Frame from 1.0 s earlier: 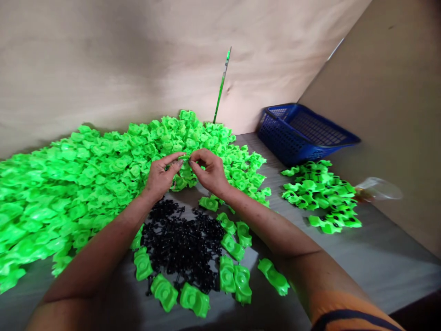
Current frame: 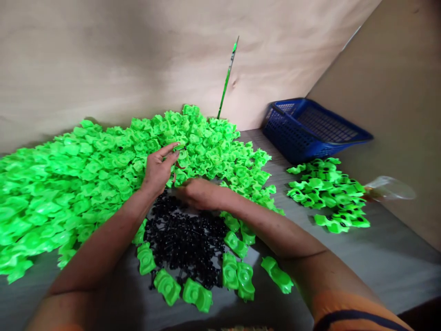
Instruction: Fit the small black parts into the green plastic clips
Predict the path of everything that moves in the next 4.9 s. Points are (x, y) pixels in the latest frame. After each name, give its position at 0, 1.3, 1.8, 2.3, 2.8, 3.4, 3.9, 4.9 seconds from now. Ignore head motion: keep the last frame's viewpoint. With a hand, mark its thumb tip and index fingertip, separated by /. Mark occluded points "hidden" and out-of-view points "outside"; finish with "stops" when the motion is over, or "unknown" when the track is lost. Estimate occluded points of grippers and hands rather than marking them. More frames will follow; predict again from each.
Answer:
small black axle part: hidden (195, 164) (188, 164) (192, 161) (188, 159) (191, 163) stops
left hand: (182, 149)/(181, 143) (185, 156)/(186, 146) (186, 156)/(186, 147) (190, 165)/(189, 144) (188, 160)/(184, 141) stops
right hand: (187, 197)/(183, 198) (196, 165)/(192, 167) (194, 165)/(192, 168) (194, 163)/(194, 166) (191, 160)/(193, 161) (197, 160)/(196, 165) stops

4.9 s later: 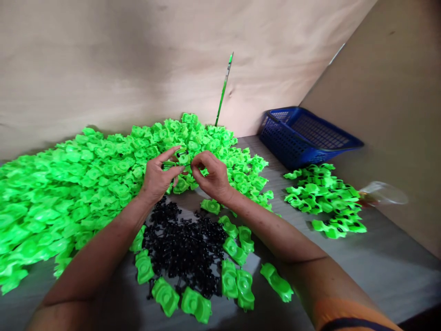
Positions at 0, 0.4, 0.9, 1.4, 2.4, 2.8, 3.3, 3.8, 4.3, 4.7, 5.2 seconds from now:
right hand: (195, 165)/(193, 170) (191, 164)/(192, 166) (187, 163)/(191, 164) (187, 166)/(192, 168) (191, 163)/(190, 161) (191, 165)/(185, 168) (191, 164)/(186, 165) (187, 165)/(193, 162) (187, 167)/(193, 164) (191, 166)/(196, 167) (192, 167)/(196, 171)

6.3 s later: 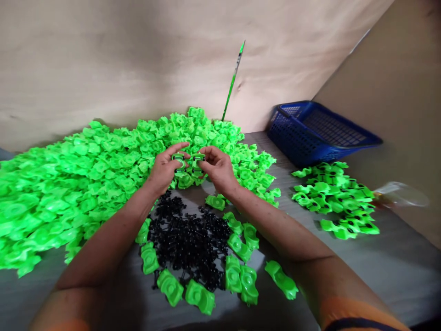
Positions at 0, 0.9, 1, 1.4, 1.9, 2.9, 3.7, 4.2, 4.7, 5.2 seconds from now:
green plastic clip: (189, 162) (190, 159) (190, 158) (197, 157) (193, 154) stops
small black axle part: (198, 159) (198, 159) (198, 158) (206, 155) (196, 157) (191, 156) (191, 155) stops
left hand: (184, 163)/(189, 144) (187, 156)/(188, 151) (186, 158)/(188, 150) (198, 166)/(194, 150) (198, 164)/(192, 149) (195, 160)/(190, 146) (195, 161)/(191, 147) (193, 161)/(191, 146) (193, 160)/(190, 145) (197, 163)/(194, 147)
right hand: (198, 162)/(199, 155) (195, 159)/(196, 153) (196, 159)/(197, 154) (201, 158)/(203, 153) (192, 158)/(197, 151) (187, 162)/(193, 151) (190, 160)/(194, 148) (190, 161)/(194, 149) (193, 157)/(197, 147) (192, 157)/(197, 145)

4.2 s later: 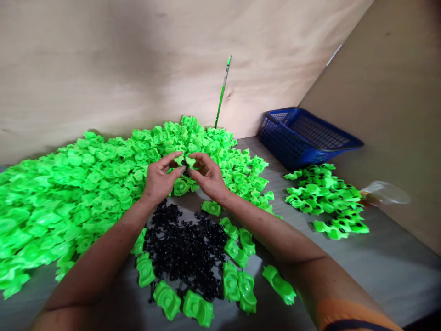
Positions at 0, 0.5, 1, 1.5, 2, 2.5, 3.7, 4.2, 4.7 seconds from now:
green plastic clip: (185, 161) (187, 159) (187, 161) (194, 163) (206, 154) (319, 184) hidden hidden hidden
small black axle part: (185, 163) (188, 161) (188, 162) (193, 164) (203, 154) hidden hidden hidden hidden
clear plastic cup: (382, 194) (382, 194) (382, 194) (382, 194) (382, 194) (382, 194) (408, 209) (395, 204) (435, 195)
left hand: (187, 169)/(184, 154) (187, 168)/(184, 153) (191, 170)/(187, 155) (202, 176)/(188, 155) (201, 179)/(190, 152) (207, 188)/(207, 177) (277, 255)/(247, 228) (249, 286)/(261, 278) outside
right hand: (184, 168)/(188, 157) (186, 165)/(190, 154) (186, 164)/(190, 153) (187, 169)/(190, 155) (199, 160)/(201, 144) (311, 191)/(306, 171) (418, 218)/(416, 216) (378, 197)/(394, 194) (404, 183)/(429, 183)

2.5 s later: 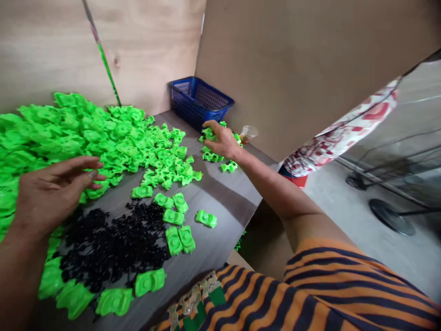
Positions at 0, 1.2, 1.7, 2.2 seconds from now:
clear plastic cup: (247, 134) (255, 136) (252, 135) (260, 123)
left hand: (102, 171)/(102, 160) (174, 199)/(162, 190) (158, 233)/(168, 221) (187, 281)/(209, 282)
right hand: (205, 142)/(199, 128) (257, 140)/(258, 139) (244, 134)/(250, 130) (248, 120)/(257, 117)

